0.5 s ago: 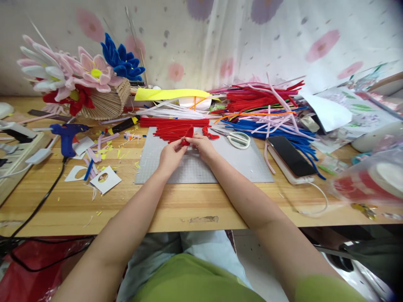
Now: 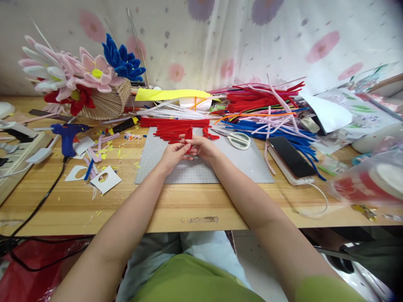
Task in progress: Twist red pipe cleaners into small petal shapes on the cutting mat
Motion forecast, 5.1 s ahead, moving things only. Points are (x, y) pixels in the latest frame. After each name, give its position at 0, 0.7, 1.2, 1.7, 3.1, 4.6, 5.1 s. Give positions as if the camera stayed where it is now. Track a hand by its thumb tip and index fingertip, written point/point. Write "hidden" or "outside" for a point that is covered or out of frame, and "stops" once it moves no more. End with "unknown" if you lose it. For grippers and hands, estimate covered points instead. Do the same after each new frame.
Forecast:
left hand: (192, 144)/(193, 147) (185, 142)/(187, 142) (186, 143)/(186, 144) (189, 147)/(190, 147) (186, 148)/(187, 146) stops
right hand: (186, 142)/(181, 139) (186, 139)/(185, 144) (185, 145)/(188, 147) (184, 142)/(186, 143) stops

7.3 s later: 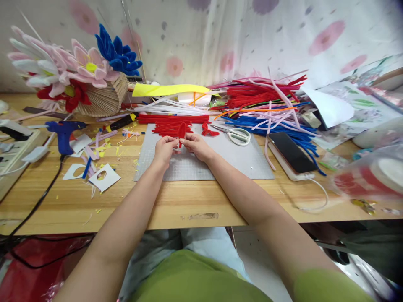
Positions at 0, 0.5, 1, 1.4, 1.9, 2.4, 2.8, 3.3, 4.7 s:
left hand: (180, 140)/(177, 142) (180, 141)/(177, 143) (181, 143)/(179, 144) (179, 141)/(179, 143) (180, 137)/(178, 136) (180, 139)/(181, 139) (184, 140)/(183, 141) (186, 143)/(186, 143) (187, 143)/(185, 142)

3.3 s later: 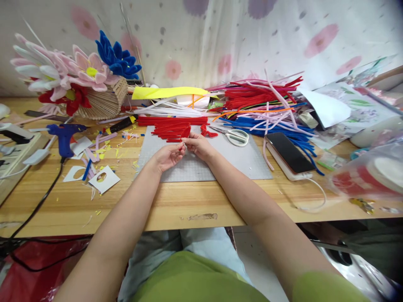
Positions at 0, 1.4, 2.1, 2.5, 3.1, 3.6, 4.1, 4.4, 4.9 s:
red pipe cleaner petal: (186, 135) (185, 137) (181, 142) (178, 140) (176, 141) (178, 141) (182, 142) (189, 143) (187, 136)
left hand: (185, 144)/(185, 145) (186, 145)/(184, 144) (183, 143)/(179, 145) (180, 136)/(175, 139) (177, 133)/(177, 139) (178, 136)/(179, 139) (181, 134)/(181, 139) (188, 145)/(185, 149) (189, 145)/(186, 147)
right hand: (180, 139)/(185, 140) (181, 140)/(183, 140) (182, 138)/(188, 145) (177, 140)/(182, 146) (175, 137)/(181, 144) (176, 134)/(180, 143) (181, 134)/(187, 144) (191, 136)/(199, 137) (182, 138)/(187, 138)

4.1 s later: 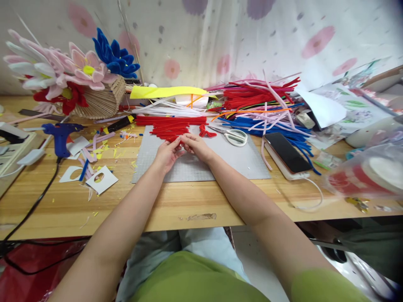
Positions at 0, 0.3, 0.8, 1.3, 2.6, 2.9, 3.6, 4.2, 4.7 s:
red pipe cleaner petal: (181, 142) (188, 143) (186, 136) (184, 135) (180, 143) (180, 145) (176, 143) stops
left hand: (180, 134)/(180, 139) (186, 145)/(184, 149) (188, 145)/(185, 147) (185, 143)/(184, 144) (179, 143)/(177, 143) (181, 146)/(178, 144) (179, 142)/(173, 140) (178, 143)/(172, 140) (180, 139)/(174, 142)
right hand: (180, 134)/(186, 143) (190, 136)/(198, 137) (181, 138)/(186, 138) (178, 133)/(186, 141) (179, 145)/(181, 144) (182, 144)/(183, 143) (176, 148)/(179, 148) (177, 145)/(179, 147) (177, 142)/(180, 145)

